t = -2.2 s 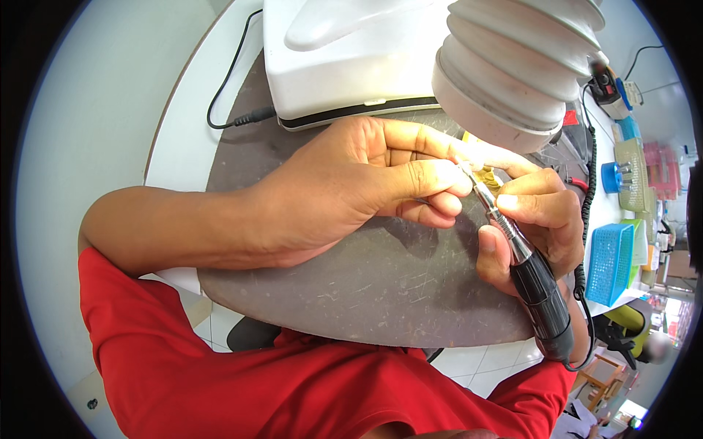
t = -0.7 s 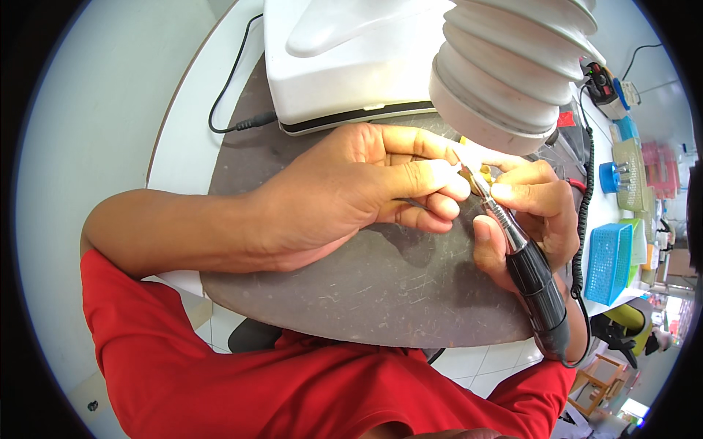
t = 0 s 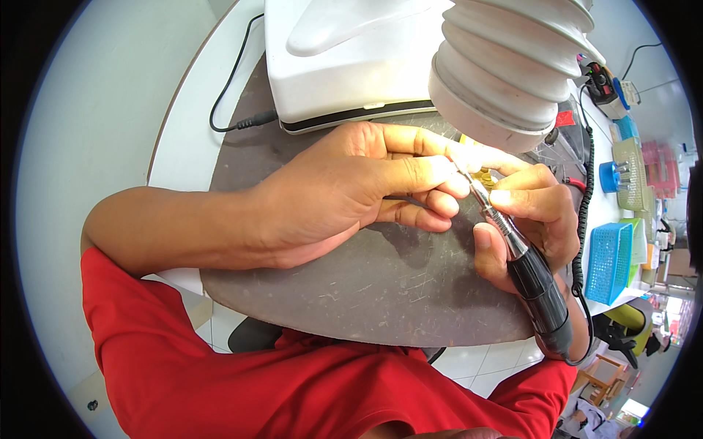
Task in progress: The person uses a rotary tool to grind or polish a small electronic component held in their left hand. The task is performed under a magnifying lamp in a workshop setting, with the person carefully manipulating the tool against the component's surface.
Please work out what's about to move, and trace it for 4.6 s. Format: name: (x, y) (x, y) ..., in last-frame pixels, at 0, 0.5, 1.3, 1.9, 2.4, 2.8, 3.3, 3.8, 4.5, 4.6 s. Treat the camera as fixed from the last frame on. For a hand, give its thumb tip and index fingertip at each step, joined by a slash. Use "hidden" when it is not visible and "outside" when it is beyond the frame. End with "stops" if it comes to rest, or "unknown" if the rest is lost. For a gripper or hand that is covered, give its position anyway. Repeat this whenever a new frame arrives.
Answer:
small pink and white workpiece: (453, 160) (455, 162) (456, 161) (457, 162) (461, 164) (461, 165) (457, 164) (455, 162) (463, 174) (459, 175)
left hand: (453, 169)/(468, 171) (453, 175)/(460, 167) (453, 177)/(458, 171) (452, 175)/(458, 166) (452, 173)/(461, 168) (451, 173)/(460, 171) (452, 175)/(465, 172) (453, 173)/(465, 173) (453, 193)/(461, 169) (454, 195)/(462, 171)
right hand: (472, 221)/(499, 193) (478, 232)/(507, 199) (474, 224)/(500, 196) (479, 229)/(506, 198) (478, 223)/(507, 189) (479, 221)/(505, 187) (478, 229)/(504, 197) (476, 226)/(504, 191) (485, 236)/(507, 204) (484, 234)/(507, 202)

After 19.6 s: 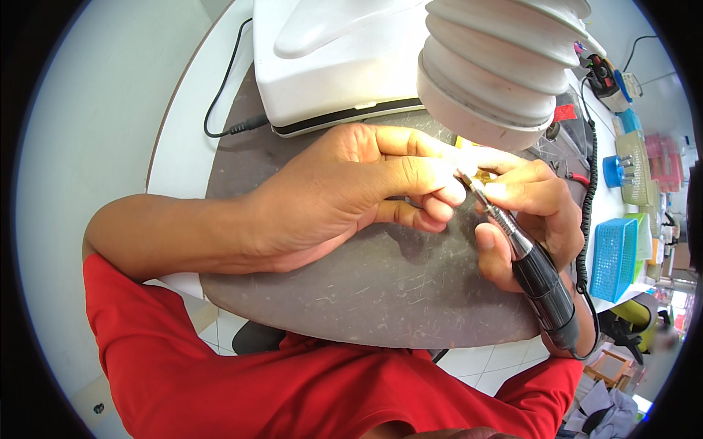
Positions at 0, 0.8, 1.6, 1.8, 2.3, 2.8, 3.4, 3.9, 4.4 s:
black and silver rotary tool: (532, 266) (558, 283) (532, 288) (533, 287) (535, 281) (535, 277) (533, 280) (533, 278) (541, 281)
small pink and white workpiece: (456, 166) (469, 167) (457, 184) (458, 182) (462, 181) (459, 179) (458, 177) (461, 174) (466, 173)
left hand: (450, 173)/(468, 178) (457, 187)/(465, 174) (450, 207)/(460, 173) (450, 204)/(460, 176) (450, 199)/(458, 182) (451, 202)/(461, 184) (453, 193)/(461, 182) stops
right hand: (482, 232)/(502, 193) (516, 253)/(543, 205) (483, 254)/(503, 208) (484, 249)/(506, 207) (484, 243)/(511, 203) (488, 242)/(507, 200) (484, 240)/(509, 198) (485, 233)/(509, 192) (495, 244)/(520, 200)

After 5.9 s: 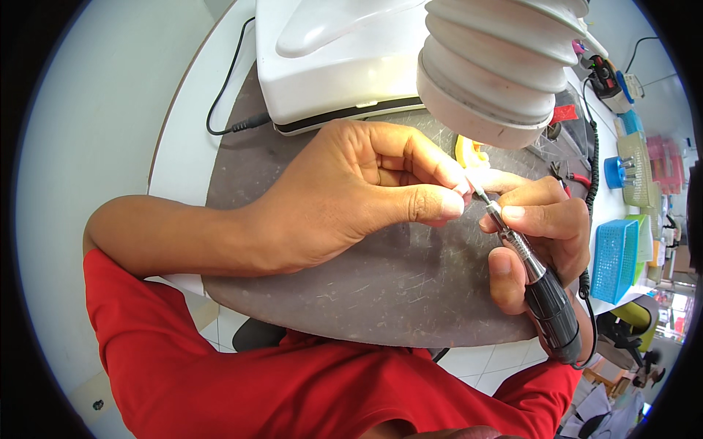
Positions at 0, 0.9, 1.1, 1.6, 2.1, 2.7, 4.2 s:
right hand: (491, 253)/(513, 214) (488, 264)/(511, 215) (491, 266)/(514, 217) (494, 262)/(516, 216) (491, 270)/(510, 220) (486, 260)/(514, 217) (485, 259)/(507, 215)

